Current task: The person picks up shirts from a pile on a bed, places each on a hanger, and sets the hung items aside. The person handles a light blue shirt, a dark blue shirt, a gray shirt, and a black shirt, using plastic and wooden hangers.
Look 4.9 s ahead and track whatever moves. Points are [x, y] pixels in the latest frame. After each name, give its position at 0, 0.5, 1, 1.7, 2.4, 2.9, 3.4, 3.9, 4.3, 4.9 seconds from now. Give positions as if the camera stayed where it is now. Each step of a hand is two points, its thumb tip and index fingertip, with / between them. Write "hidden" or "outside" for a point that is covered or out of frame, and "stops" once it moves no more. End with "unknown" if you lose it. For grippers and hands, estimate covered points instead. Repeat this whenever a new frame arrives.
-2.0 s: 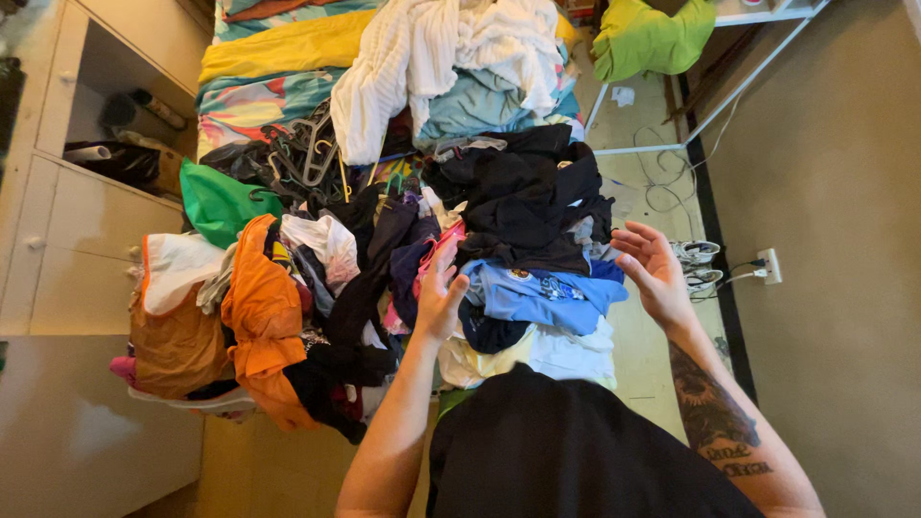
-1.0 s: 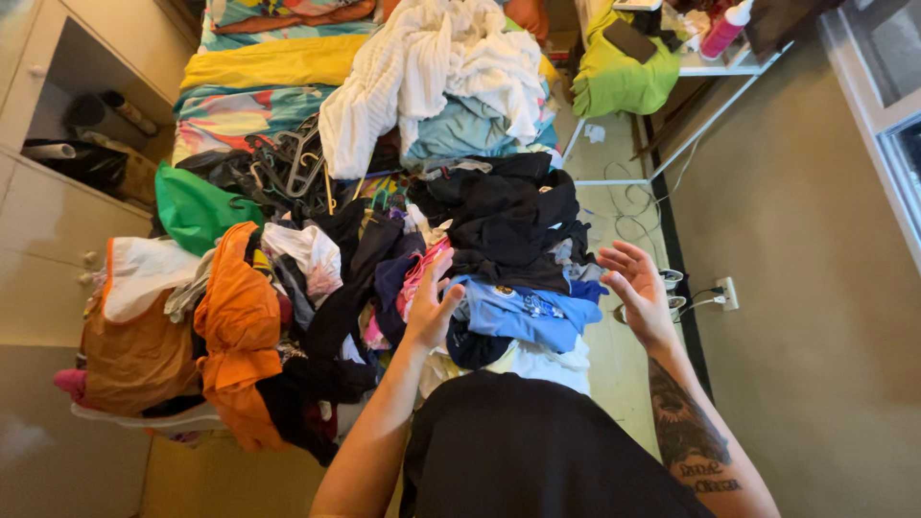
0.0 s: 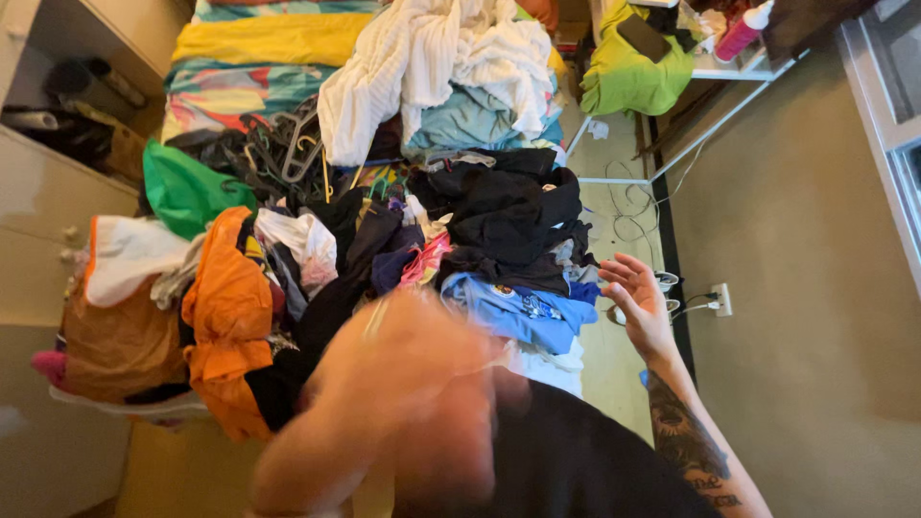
gray plastic hanger: [298, 144] [298, 144] [298, 144] [298, 144] [298, 144] [298, 144] [298, 144] [302, 143] [290, 141] [259, 144]
right hand: [612, 285]/[618, 256] [595, 307]/[596, 278] [610, 294]/[604, 269] [526, 266]/[531, 245] [440, 208]/[447, 188] [340, 183]/[347, 163] [310, 178]/[319, 155] [323, 180]/[332, 158] [326, 180]/[337, 158] [342, 177]/[353, 150]

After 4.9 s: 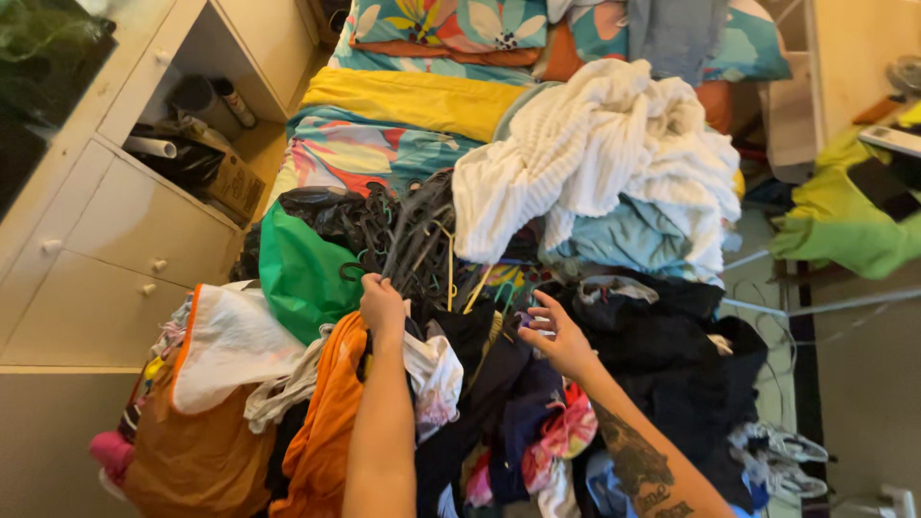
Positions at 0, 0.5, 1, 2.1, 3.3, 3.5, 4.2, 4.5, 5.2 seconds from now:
gray plastic hanger: [407, 245] [600, 388] outside outside outside outside outside outside outside
light blue printed T-shirt: [607, 486] [607, 486] [607, 486] [659, 476] [622, 447] [622, 438] [650, 457] [682, 475] [635, 446]
left hand: [384, 278]/[378, 278] [510, 426]/[511, 417] outside/[678, 511] outside outside outside outside outside outside
right hand: [525, 334]/[538, 295] [676, 435]/[718, 387] outside outside outside outside outside outside outside

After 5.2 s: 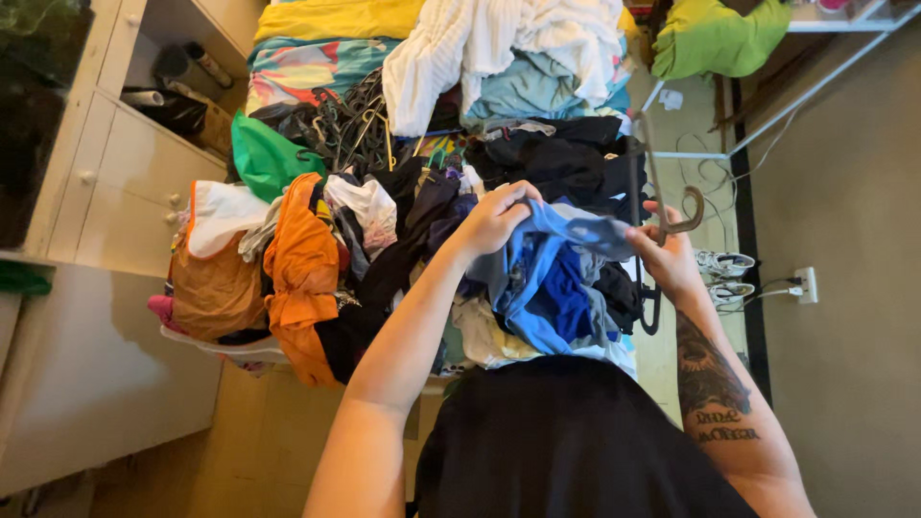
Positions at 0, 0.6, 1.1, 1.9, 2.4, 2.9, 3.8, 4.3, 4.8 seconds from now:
gray plastic hanger: [646, 227] [625, 176] [565, 163] [576, 197] [559, 201] [585, 195] [557, 216] [557, 202] [568, 182]
light blue printed T-shirt: [547, 259] [543, 242] [529, 243] [520, 256] [518, 257] [519, 260] [517, 265] [524, 264] [539, 251]
left hand: [530, 209]/[537, 205] [524, 219]/[530, 216] [513, 235]/[524, 231] [509, 250]/[520, 246] [500, 251]/[510, 248] [505, 252]/[516, 250] [506, 248]/[502, 235] [502, 239]/[497, 226] [493, 215]/[489, 204]
right hand: [635, 234]/[644, 213] [652, 208]/[648, 189] [606, 169]/[613, 160] [592, 163]/[589, 166] [574, 188]/[574, 176] [596, 165]/[593, 167] [568, 186]/[569, 180] [585, 180]/[587, 171] [637, 164]/[640, 157]

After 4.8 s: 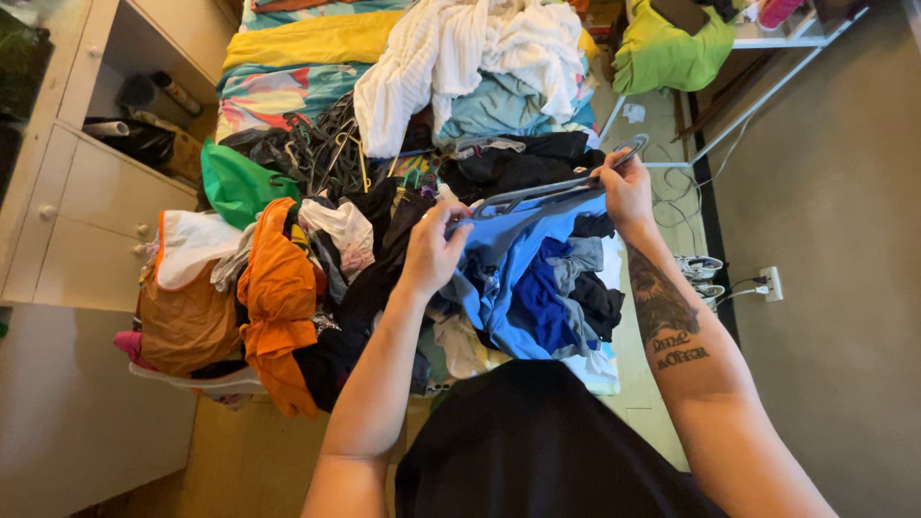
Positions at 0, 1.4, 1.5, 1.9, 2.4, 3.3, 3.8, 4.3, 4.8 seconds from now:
gray plastic hanger: [540, 191] [576, 154] [580, 126] [608, 108] [589, 190] [591, 152] [581, 147] [672, 88] [537, 162]
light blue printed T-shirt: [515, 259] [534, 227] [543, 217] [552, 213] [557, 255] [570, 234] [551, 235] [532, 193] [477, 246]
left hand: [468, 225]/[464, 215] [476, 165]/[472, 161] [473, 142]/[467, 133] [478, 148]/[477, 134] [500, 195]/[500, 194] [506, 190]/[496, 181] [486, 178]/[471, 161] [423, 177]/[425, 169] [344, 279]/[340, 275]
right hand: [605, 172]/[608, 164] [647, 175]/[664, 160] [679, 162]/[693, 156] [738, 153]/[744, 155] [704, 230]/[696, 235] [748, 237]/[781, 194] [677, 165]/[690, 162] [771, 145]/[769, 144] [629, 177]/[633, 172]

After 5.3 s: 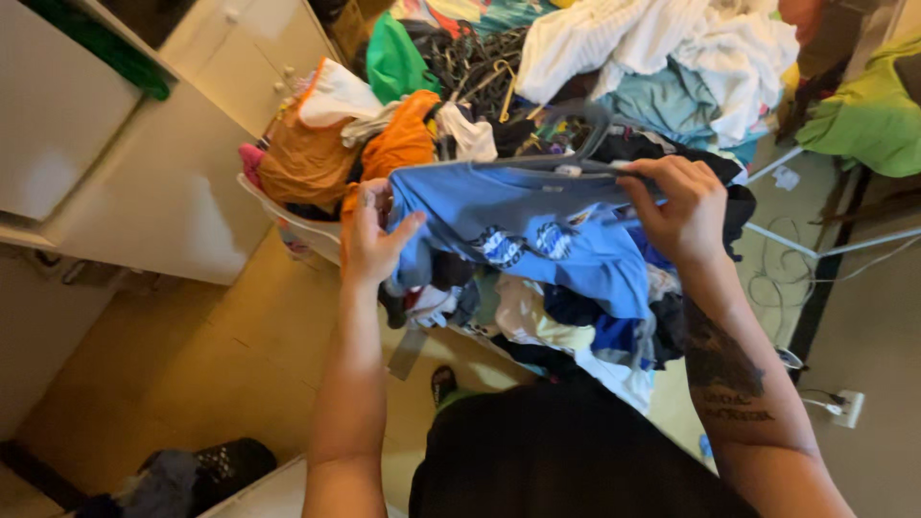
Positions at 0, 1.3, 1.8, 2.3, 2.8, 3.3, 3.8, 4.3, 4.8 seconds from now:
gray plastic hanger: [554, 165] [370, 180] [391, 53] [413, 69] [412, 91] stops
light blue printed T-shirt: [518, 233] [348, 242] [359, 159] [380, 168] [384, 174] stops
left hand: [422, 217]/[397, 187] [225, 184]/[230, 183] [255, 77]/[248, 71] [309, 54]/[307, 58] [385, 130]/[373, 96] [426, 154]/[417, 116] [498, 155]/[483, 127] [463, 100]/[447, 85] [440, 86]/[424, 78]
right hand: [623, 179]/[629, 170] [448, 224]/[451, 214] [465, 83]/[469, 78] [467, 80]/[468, 80] [417, 135]/[434, 111] [471, 167]/[495, 142] [535, 158]/[558, 134] [493, 108]/[510, 85] [450, 79]/[463, 56]

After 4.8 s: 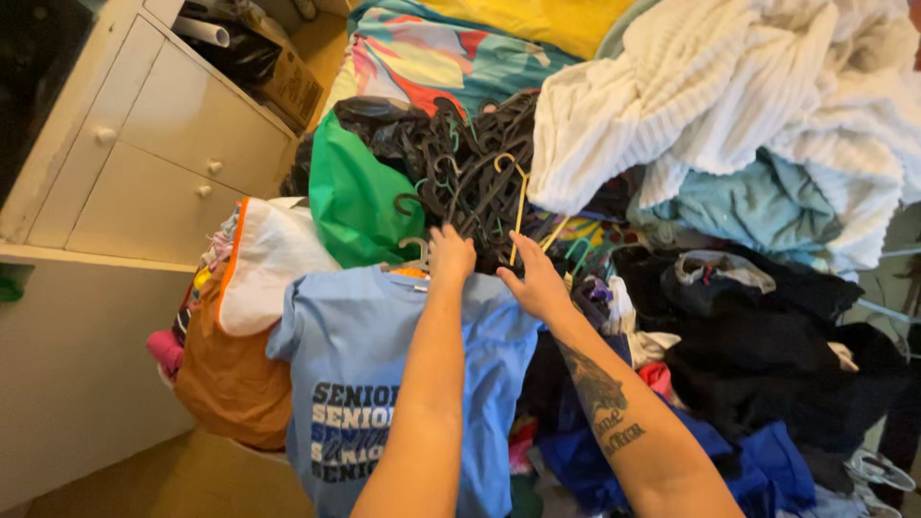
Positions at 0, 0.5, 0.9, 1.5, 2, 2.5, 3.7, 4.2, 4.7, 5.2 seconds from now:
black plastic hanger: [463, 209] [471, 214] [560, 264] [842, 476] outside outside outside outside outside outside
dark blue shirt: [676, 460] [676, 460] [676, 460] [676, 460] [676, 460] [713, 490] outside outside outside outside
left hand: [470, 241]/[446, 228] [458, 222]/[454, 215] [510, 283]/[512, 271] [698, 449]/[689, 398] outside outside outside outside outside outside
right hand: [499, 273]/[515, 233] [525, 261]/[544, 218] [658, 272]/[706, 226] outside outside outside outside outside outside outside

